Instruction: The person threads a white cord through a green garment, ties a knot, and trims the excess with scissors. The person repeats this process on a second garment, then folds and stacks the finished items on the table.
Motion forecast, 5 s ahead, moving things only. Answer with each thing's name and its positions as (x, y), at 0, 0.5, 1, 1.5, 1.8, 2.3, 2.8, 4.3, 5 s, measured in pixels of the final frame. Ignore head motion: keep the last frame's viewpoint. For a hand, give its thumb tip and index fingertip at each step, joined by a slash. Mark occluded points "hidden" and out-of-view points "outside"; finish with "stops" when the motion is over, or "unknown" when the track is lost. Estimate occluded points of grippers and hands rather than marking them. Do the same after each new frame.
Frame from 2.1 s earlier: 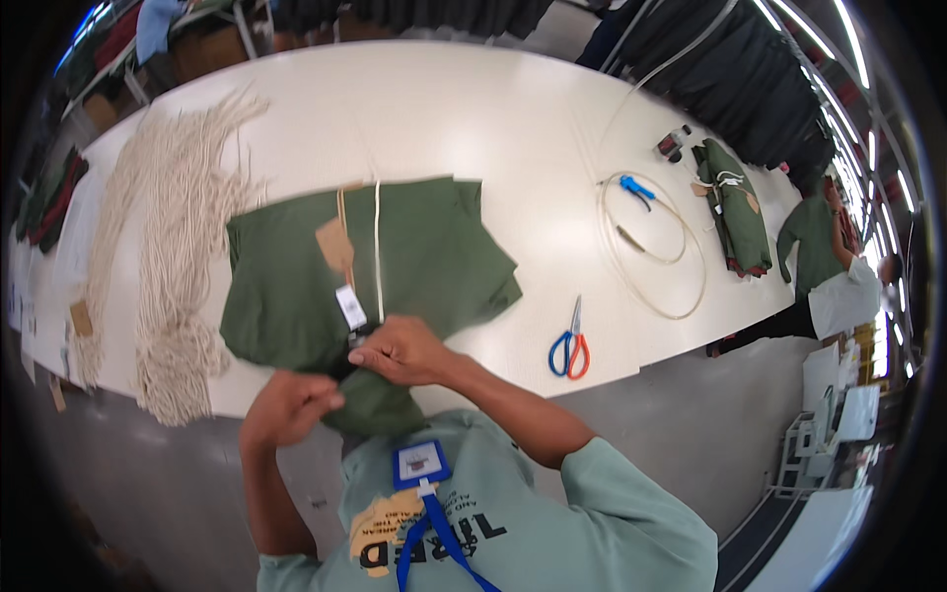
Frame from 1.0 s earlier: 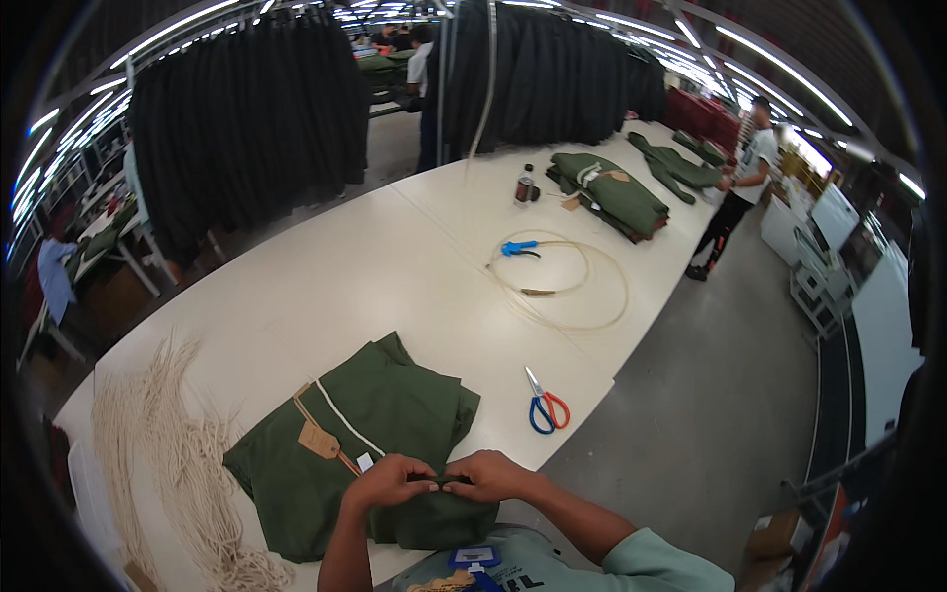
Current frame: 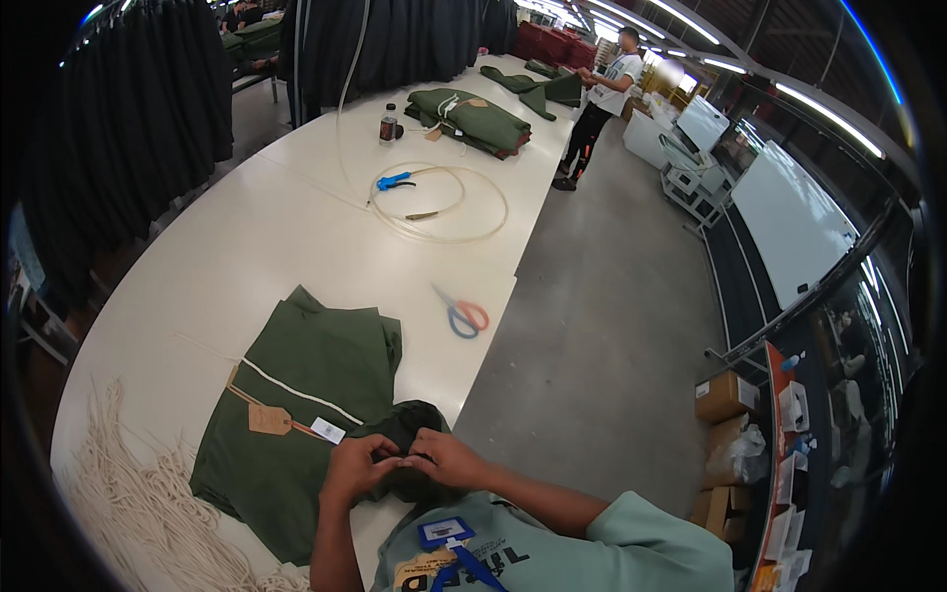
green hooded garment: (303, 414) (311, 413) (312, 413) (310, 412) (309, 411) (312, 424) (315, 426) (319, 444) (317, 446)
metal threading needle: hidden hidden hidden hidden hidden (321, 449) (306, 445) (312, 443) (283, 449)
left hand: (396, 462)/(391, 453) (381, 464)/(382, 457) (362, 468)/(366, 456) (344, 453)/(343, 442) (345, 457)/(343, 452) (325, 444)/(330, 449) (289, 438)/(294, 444) (357, 459)/(355, 450) (316, 450)/(324, 445)
right hand: (408, 463)/(414, 457) (393, 461)/(401, 456) (399, 462)/(402, 458) (384, 454)/(385, 457) (367, 455)/(375, 458) (407, 463)/(426, 462) (443, 452)/(450, 440) (369, 455)/(370, 449) (383, 469)/(398, 467)

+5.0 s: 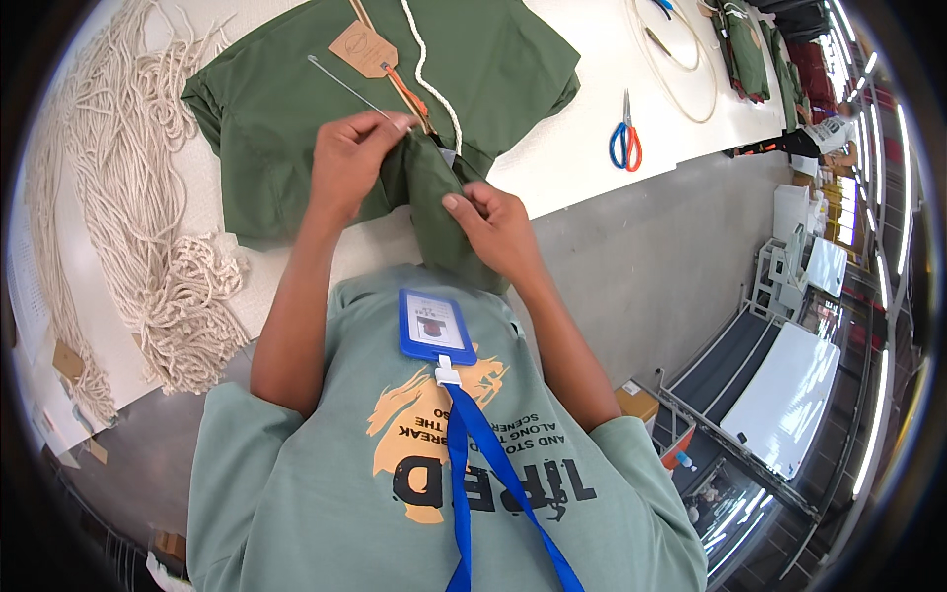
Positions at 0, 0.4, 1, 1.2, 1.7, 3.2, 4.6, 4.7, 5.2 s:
green hooded garment: (400, 118) (401, 110) (406, 111) (401, 114) (410, 126) (402, 140) (401, 139) (399, 138) (390, 137)
white drawstring cord: (422, 77) (373, 103) (390, 103) (391, 124) (391, 124) (391, 124) (415, 120) (413, 121) (395, 145)
metal threading needle: (355, 93) (307, 60) (319, 9) (317, 26) (317, 26) (317, 26) (317, 26) (317, 26) (298, 73)
left hand: (399, 121)/(411, 123) (342, 71)/(354, 82) (340, 50)/(330, 29) (456, 262)/(480, 238) (474, 273)/(467, 258) (490, 322)/(481, 326) (492, 320)/(482, 319) stops
right hand: (448, 201)/(460, 212) (501, 251)/(531, 262) (495, 285)/(521, 287) (469, 277)/(499, 274) (502, 273)/(523, 242) (387, 19)/(393, 22) (364, 32)/(378, 32) (361, 25)/(378, 23) (320, 85)/(325, 72)

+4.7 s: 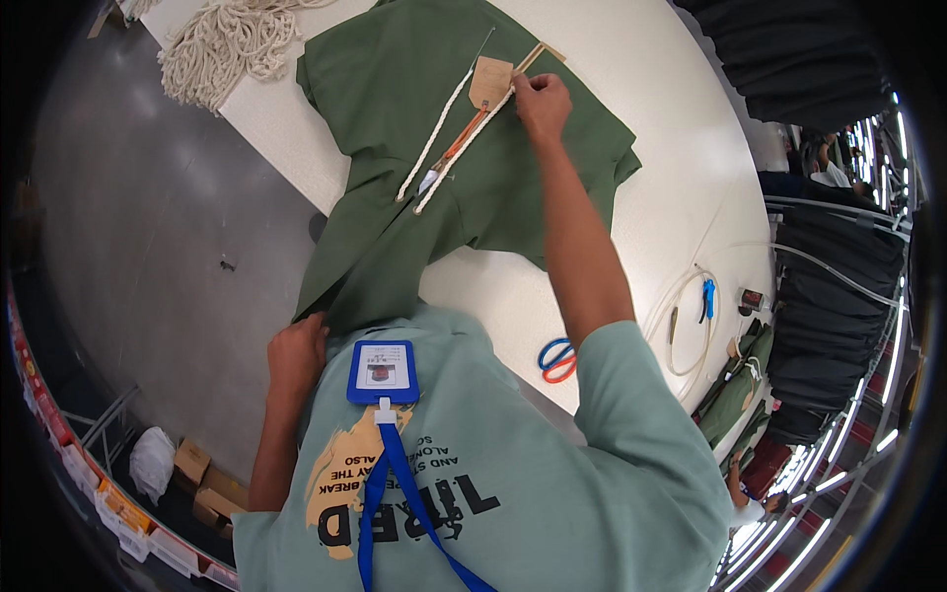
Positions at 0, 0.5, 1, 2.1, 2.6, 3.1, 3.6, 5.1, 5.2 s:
green hooded garment: (441, 163) (439, 157) (441, 158) (469, 155) stops
white drawstring cord: (462, 148) (433, 149) (452, 133) (489, 152) (418, 199) (451, 212) (456, 235) (477, 223) (479, 226)
metal threading needle: (484, 46) (456, 42) (526, 57) (560, 82) (540, 166) (544, 211) (543, 230) (562, 220) (562, 219)
left hand: (324, 331)/(321, 319) (326, 334)/(321, 325) (329, 333)/(321, 329) (471, 164)/(488, 152) (432, 180)/(448, 193) (464, 177)/(476, 185) (456, 195)/(479, 203) (468, 201)/(488, 196) (470, 204)/(488, 199)
right hand: (522, 72)/(530, 85) (456, 69)/(469, 70) (503, 69)/(509, 75) (524, 108)/(521, 117) (526, 142)/(496, 157) (517, 191)/(493, 197) (558, 209)/(529, 203) (572, 203)/(542, 196) (578, 203)/(546, 194)

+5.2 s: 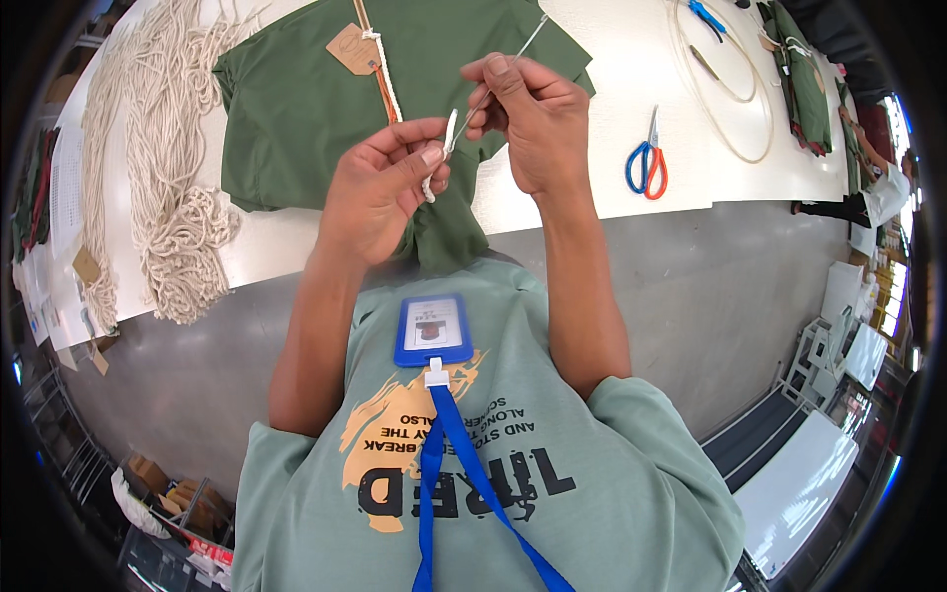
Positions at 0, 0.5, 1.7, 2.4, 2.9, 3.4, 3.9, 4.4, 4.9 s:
white drawstring cord: (441, 157) (469, 138) (472, 157) (474, 161) (473, 164) (475, 159) (450, 197) (477, 145) (455, 139)
metal threading needle: (500, 77) (499, 91) (510, 116) (504, 122) (499, 126) (510, 113) (647, 75) (546, 184) (593, 147)
left hand: (430, 145)/(441, 125) (469, 151)/(480, 158) (465, 173)/(477, 176) (467, 175)/(483, 173) (464, 177)/(482, 192) (467, 175)/(482, 192) (449, 193)/(460, 206) (463, 152)/(483, 170) (441, 140)/(466, 164)
right hand: (495, 53)/(469, 75) (552, 14)/(501, 33) (569, 33)/(547, 65) unknown

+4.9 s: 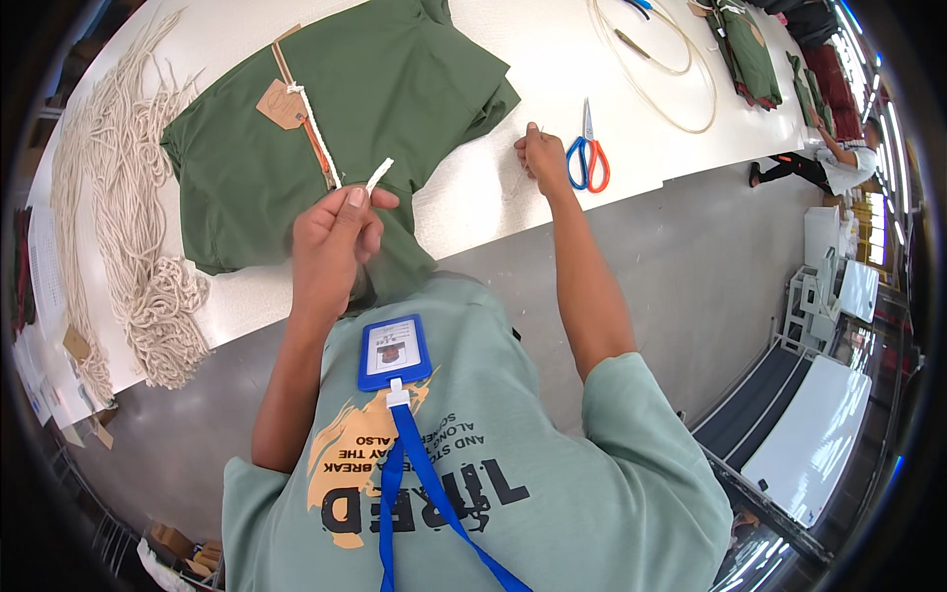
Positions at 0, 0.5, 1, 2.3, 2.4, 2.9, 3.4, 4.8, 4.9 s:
white drawstring cord: (373, 182) (381, 180) (377, 183) (366, 190) (368, 189) (362, 190) (362, 177) (345, 162) (338, 159)
left hand: (359, 187)/(390, 203) (363, 185)/(386, 210) (363, 189)/(372, 194) (370, 190)/(375, 192) (371, 189)/(376, 191) (383, 181)/(383, 178) (368, 177)/(364, 176) (340, 161)/(346, 158) (334, 166)/(337, 157)
right hand: (530, 124)/(520, 149) (415, 194)/(399, 145) (400, 164)/(392, 160) (372, 172)/(374, 170) (374, 173)/(376, 170) (376, 177)/(380, 176) (368, 154)/(377, 163) (355, 151)/(355, 157) (347, 149)/(345, 154)

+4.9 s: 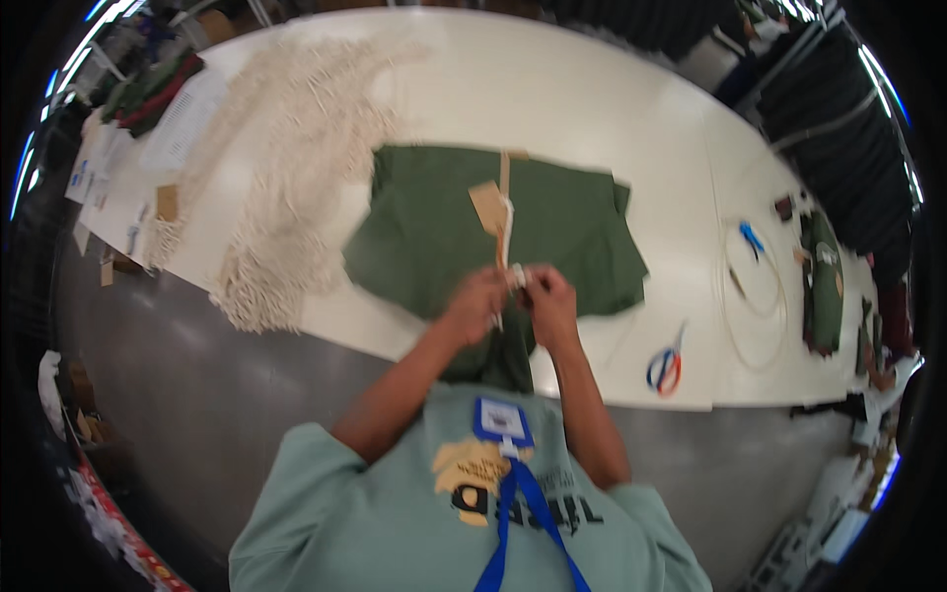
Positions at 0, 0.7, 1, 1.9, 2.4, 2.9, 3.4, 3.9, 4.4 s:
white drawstring cord: (515, 278) (513, 284) (521, 293) (522, 311) (515, 315) (571, 321) (577, 332) (582, 337) (575, 367)
red and blue scissors: (667, 363) (667, 363) (667, 363) (667, 363) (667, 363) (667, 363) (667, 363) (672, 358) (653, 393)
left hand: (511, 282)/(515, 277) (510, 283)/(517, 280) (516, 291)/(521, 285) (526, 300)/(512, 316) (535, 281)/(510, 299) (566, 311)/(562, 321) (574, 329)/(569, 330) (579, 332)/(574, 337) (577, 366)/(575, 366)
right hand: (524, 276)/(520, 278) (524, 289)/(524, 283) (539, 290)/(540, 290) (526, 329)/(526, 324) (520, 324)/(524, 329) (568, 328)/(571, 317) (583, 336)/(580, 334) (657, 372)/(660, 371) (641, 399)/(640, 403)

